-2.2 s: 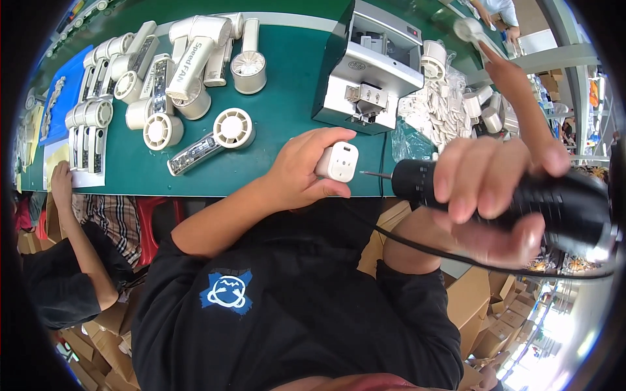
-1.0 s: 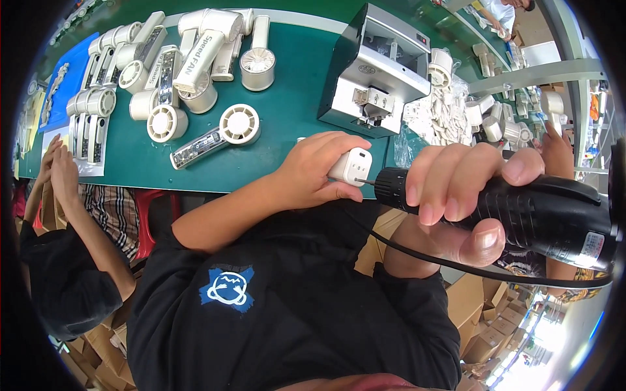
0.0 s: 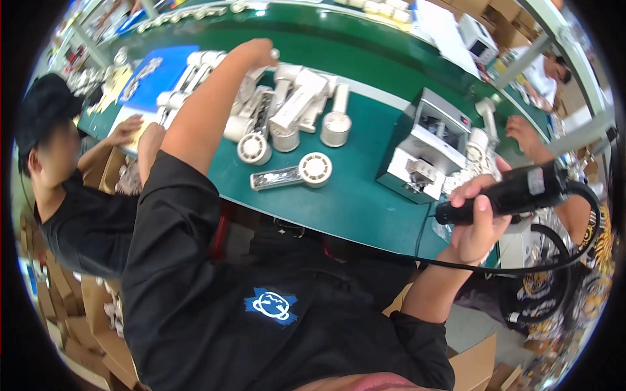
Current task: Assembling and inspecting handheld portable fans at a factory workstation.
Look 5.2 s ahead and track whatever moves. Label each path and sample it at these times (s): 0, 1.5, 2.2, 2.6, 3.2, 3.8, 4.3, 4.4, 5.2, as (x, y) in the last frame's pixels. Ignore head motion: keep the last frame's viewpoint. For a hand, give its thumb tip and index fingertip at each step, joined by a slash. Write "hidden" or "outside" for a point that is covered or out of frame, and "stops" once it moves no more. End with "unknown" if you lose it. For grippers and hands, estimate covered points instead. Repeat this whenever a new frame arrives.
black electric screwdriver: (509, 194) (478, 113) (478, 113) (478, 113) (478, 113) (478, 113) (483, 154) (481, 155) (510, 173)
white handheld fan: (260, 66) (254, 82) stops
white handheld fan: hidden (517, 127) (389, 203) (390, 200) (395, 202) (402, 202) (389, 195) (389, 195) (399, 199)
small white end cap: hidden hidden hidden hidden (487, 195) (407, 201) (393, 194) (393, 195) (405, 200)
left hand: (274, 66)/(263, 53) (362, 223)/(360, 223) (392, 223)/(400, 192) (397, 220)/(408, 188) (400, 222)/(409, 179) (408, 220)/(411, 187) (396, 213)/(399, 180) (397, 213)/(399, 181) (406, 220)/(412, 183)
right hand: (481, 196)/(497, 158) (528, 137)/(531, 131) (467, 196)/(468, 187) (488, 191)/(489, 186) (483, 194)/(487, 187) (476, 143)/(499, 129) (463, 143)/(470, 132) (456, 146)/(463, 135) (522, 178)/(507, 132)

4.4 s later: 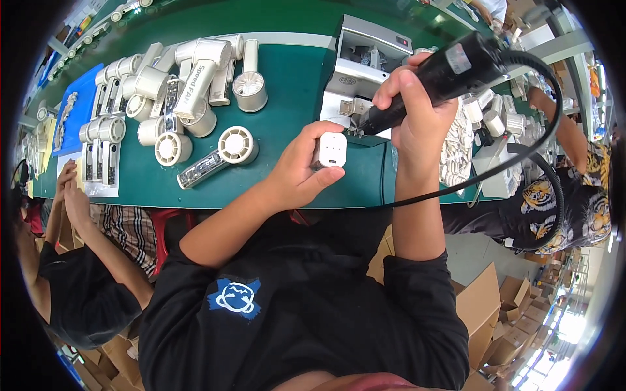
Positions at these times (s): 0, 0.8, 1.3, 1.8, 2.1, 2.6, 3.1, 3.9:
black electric screwdriver: (435, 80) (490, 104) (450, 79) (502, 118) (489, 98) (486, 91) (509, 125) (487, 68)
white handheld fan: (329, 152) (342, 153) (326, 149) (335, 152) (340, 154) (333, 155) (270, 51) (268, 61)
small white end cap: (334, 150) (349, 152) (331, 148) (340, 150) (346, 152) (340, 153) hidden hidden
left hand: (343, 171)/(338, 131) (357, 175)/(354, 130) (342, 172)/(335, 126) (351, 174)/(344, 133) (355, 177)/(348, 130) (347, 181)/(346, 135) (307, 17)/(285, 0) (280, 40)/(270, 33)
right hand: (398, 74)/(405, 59) (510, 112)/(471, 43) (418, 70)/(424, 51) (532, 117)/(499, 51) (517, 94)/(474, 30) (514, 102)/(468, 24) (497, 118)/(496, 69) (431, 91)/(452, 53)

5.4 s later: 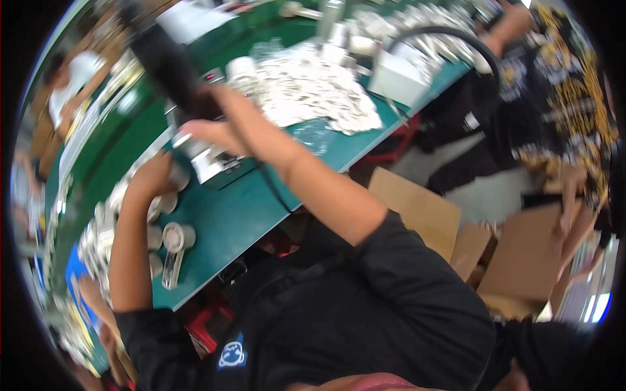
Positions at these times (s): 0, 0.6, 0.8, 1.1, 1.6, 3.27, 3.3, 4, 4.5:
black electric screwdriver: (171, 68) (160, 84) (160, 80) (160, 100) stops
left hand: (172, 189)/(170, 161) (194, 246)/(194, 244) (289, 277)/(288, 267) (319, 271)/(322, 258) (311, 256)/(317, 241) (314, 260)/(316, 249) (314, 259)/(316, 249) (311, 265)/(319, 252) (311, 267)/(320, 252)
right hand: (188, 134)/(191, 101) (203, 141)/(202, 111) (201, 139)/(199, 107) (244, 139)/(244, 110) (337, 225)/(338, 219) (357, 230)/(357, 219) (356, 229)/(356, 218) (402, 239)/(405, 240) (396, 227)/(397, 227)

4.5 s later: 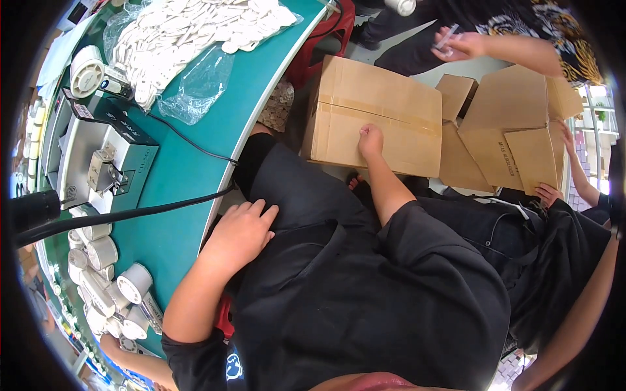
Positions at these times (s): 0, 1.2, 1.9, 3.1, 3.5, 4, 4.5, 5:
left hand: (271, 234)/(272, 210) (272, 231)/(271, 213) (237, 266)/(223, 254) unknown
right hand: (363, 130)/(364, 131) (364, 67)/(363, 67) (44, 96)/(41, 96) (273, 167)/(270, 133) (268, 141)/(269, 124) (257, 138)/(246, 122) (257, 133)/(252, 129) (267, 119)/(262, 109)

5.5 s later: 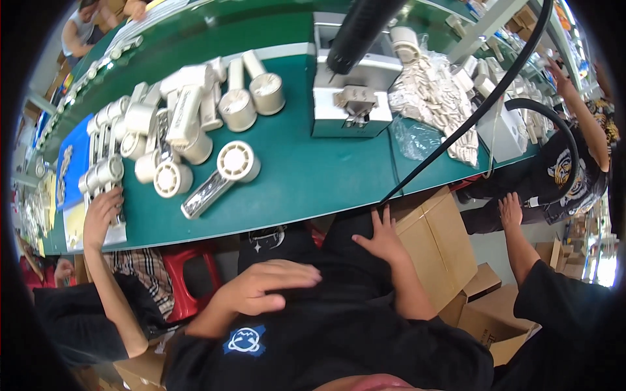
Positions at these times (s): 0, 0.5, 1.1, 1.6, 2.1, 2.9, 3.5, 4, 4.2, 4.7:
white handheld fan: (378, 5) (378, 5) (365, 4) (358, 4) outside (428, 155) (345, 156) (340, 166) (346, 165) (349, 165)
left hand: (283, 304)/(308, 279) (269, 224)/(265, 216) (270, 226)/(269, 220) (264, 235)/(264, 229) (147, 107)/(150, 98) (313, 194)/(320, 173) (355, 162)/(347, 116) (354, 172)/(339, 128) (361, 176)/(348, 131) (373, 175)/(343, 124)
right hand: (357, 234)/(375, 207) (462, 195)/(466, 187) (387, 38)/(382, 30) (375, 22)/(381, 11) (402, 6)/outside (406, 133)/(415, 102) (433, 97)/(435, 93) (408, 84)/(414, 77) (426, 82)/(429, 78) (371, 149)/(365, 129)

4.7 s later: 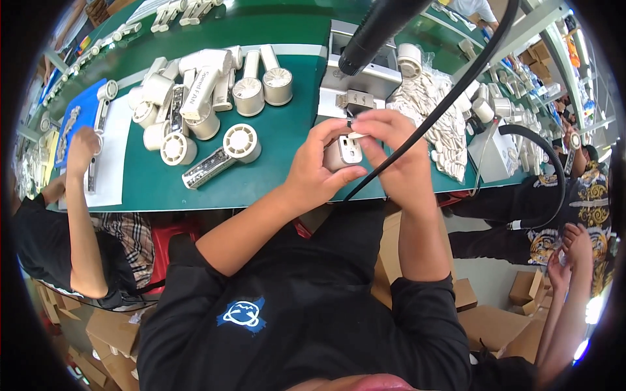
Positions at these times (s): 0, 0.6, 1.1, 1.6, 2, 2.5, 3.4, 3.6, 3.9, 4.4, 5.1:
black electric screwdriver: (377, 31) (377, 31) (377, 31) (413, 54) (442, 67) (466, 82) (464, 64) (428, 59) (404, 63) (475, 110) (501, 133)
white handheld fan: (342, 152) (343, 153) (330, 144) (324, 148) (334, 149) (340, 149) (329, 150) (327, 148) (326, 149) (340, 153) (341, 163)
small white end cap: (357, 134) (351, 141) (335, 142) (329, 146) (339, 147) (347, 147) (334, 149) (332, 147) (332, 148) (348, 151) (350, 161)
left hand: (362, 170)/(341, 121) (365, 165)/(353, 124) (338, 157)/(340, 125) (332, 163)/(333, 125) (343, 166)/(341, 126) (351, 167)/(350, 126) (337, 171)/(334, 129) (338, 170)/(332, 127) (338, 169)/(330, 125) (354, 174)/(349, 130) (349, 189)/(350, 142)
right hand: (363, 146)/(360, 127) (331, 193)/(348, 143) (404, 37)/(432, 9) (390, 42)/(391, 36) (430, 51)/(416, 35) (496, 61)/(431, 15) (468, 45)/(444, 21) (402, 48)/(402, 37) (378, 63)/(374, 50) (526, 116)/(461, 32) (563, 184)/(527, 57)

